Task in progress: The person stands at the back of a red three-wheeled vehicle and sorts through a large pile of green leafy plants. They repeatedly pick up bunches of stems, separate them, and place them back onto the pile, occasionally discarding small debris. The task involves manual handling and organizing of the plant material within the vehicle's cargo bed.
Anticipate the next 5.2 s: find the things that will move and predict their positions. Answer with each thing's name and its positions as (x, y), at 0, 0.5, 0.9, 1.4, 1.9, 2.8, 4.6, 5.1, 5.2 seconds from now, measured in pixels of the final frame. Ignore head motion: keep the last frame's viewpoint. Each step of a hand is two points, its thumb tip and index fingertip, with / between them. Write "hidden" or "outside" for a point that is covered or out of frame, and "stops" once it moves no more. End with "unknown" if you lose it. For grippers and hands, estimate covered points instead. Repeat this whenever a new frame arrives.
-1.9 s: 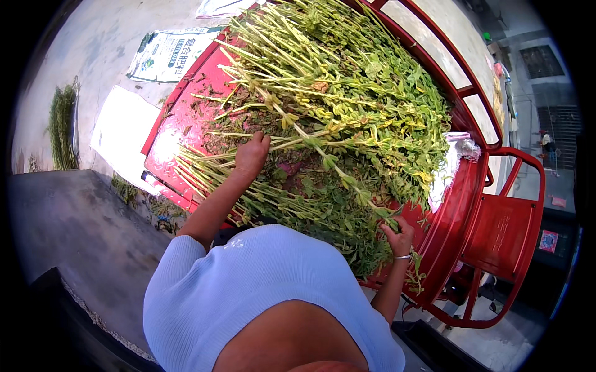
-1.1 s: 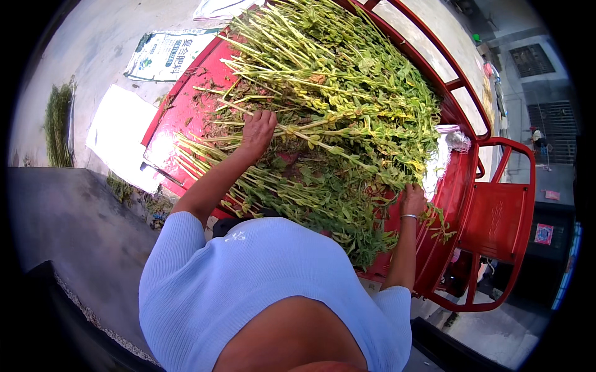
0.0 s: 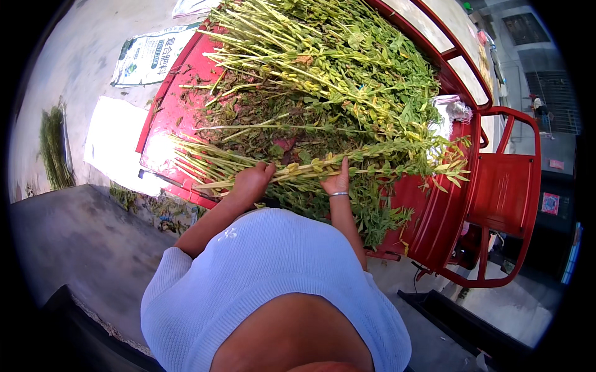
bunch of green sesame stalks: (326, 164) (309, 175) (307, 171) (306, 174) (309, 169) (309, 167) (307, 168) (315, 172) (315, 170)
left hand: (266, 179)/(271, 167) (265, 179)/(266, 172) (270, 161)/(265, 143) (249, 136)/(250, 131) (270, 129)/(267, 119) (255, 198)/(254, 182) (248, 194)/(253, 172) (248, 200)/(247, 185) (247, 200)/(246, 184)
right hand: (348, 156)/(331, 153) (322, 179)/(299, 180) (320, 170)/(301, 165) (305, 170)/(299, 170) (305, 166)/(300, 164) (304, 165)/(291, 159) (305, 167)/(295, 158) (351, 138)/(353, 136) (350, 136)/(348, 139)

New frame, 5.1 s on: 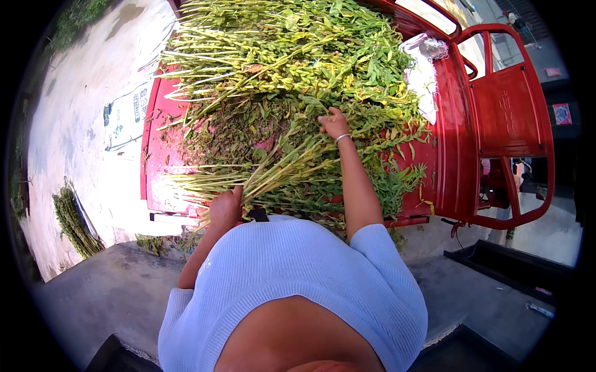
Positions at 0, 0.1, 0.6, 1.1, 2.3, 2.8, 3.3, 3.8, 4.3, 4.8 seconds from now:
bunch of green sesame stalks: (303, 161) (302, 160) (306, 155) (286, 172) (276, 178) (283, 169) stops
bunch of sesame stalks with yellowish pods: hidden hidden hidden hidden hidden hidden (266, 73) (266, 73) (254, 58) (278, 67)
left hand: (243, 209)/(235, 196) (243, 209)/(235, 195) (225, 192)/(225, 184) (177, 189)/(177, 189) (193, 181)/(193, 171) (212, 115)/(209, 106) (198, 70)/(206, 62) (210, 37)/(214, 30) (208, 36)/(206, 36) (216, 65)/(220, 59)
right hand: (323, 115)/(326, 113) (322, 114)/(322, 117) (395, 222)/(404, 227) (404, 165)/(386, 140) (325, 206)/(325, 209) (332, 210)/(333, 207) (328, 211)/(333, 205) (334, 205)/(341, 204) (332, 206)/(340, 207) (312, 169)/(305, 164)

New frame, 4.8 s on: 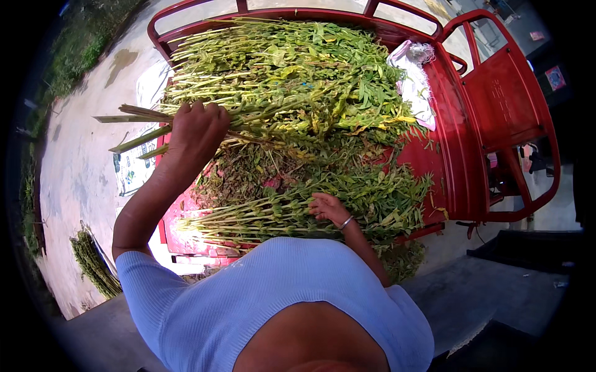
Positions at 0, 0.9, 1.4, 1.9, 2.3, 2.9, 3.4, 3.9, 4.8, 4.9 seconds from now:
bunch of sesame stalks with yellowish pods: (270, 116) (286, 48) (276, 173) (272, 172) (278, 172) (278, 174) (257, 179) (277, 183) (277, 186) (272, 184)
left hand: (213, 124)/(216, 118) (47, 226)/(35, 207) (234, 231)/(233, 233) (208, 258)/(209, 262) (210, 265)/(213, 267) (210, 274)/(211, 277) (192, 278)/(194, 277) (204, 272)/(202, 276) (212, 271)/(213, 270) (213, 270)/(214, 267)
right hand: (319, 201)/(314, 197) (527, 86)/(466, 6) (335, 205)/(324, 208) (353, 180)/(326, 166) (356, 148)/(367, 153) (371, 141)/(371, 144) (434, 215)/(439, 217) (361, 163)/(366, 163) (328, 200)/(331, 195) (321, 203)/(324, 200)

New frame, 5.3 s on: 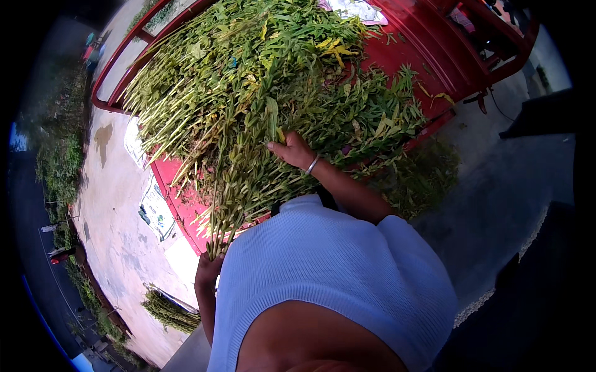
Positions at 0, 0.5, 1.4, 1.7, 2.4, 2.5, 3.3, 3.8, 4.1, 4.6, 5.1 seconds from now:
bunch of sesame stalks with yellowish pods: (242, 153) (190, 135) (299, 163) (299, 166) (278, 170) (268, 173) (262, 188) (251, 187) stops
left hand: (224, 254)/(226, 253) (193, 259)/(195, 260) (220, 229)/(217, 229) (224, 228)/(216, 226) (216, 228)/(208, 227) (217, 227)/(208, 227) (230, 222)/(221, 220) (227, 219)/(224, 218) (228, 217)/(225, 213) (226, 223)/(215, 202) (252, 186)/(248, 171)
right hand: (269, 147)/(275, 150) (411, 191)/(418, 188) (390, 133)/(365, 128) (380, 129)/(376, 134) (334, 139)/(336, 141) (338, 138)/(338, 142) (340, 148)/(349, 147) (301, 138)/(297, 129) (313, 148)/(312, 138) (319, 162)/(306, 137) (311, 169)/(299, 143)

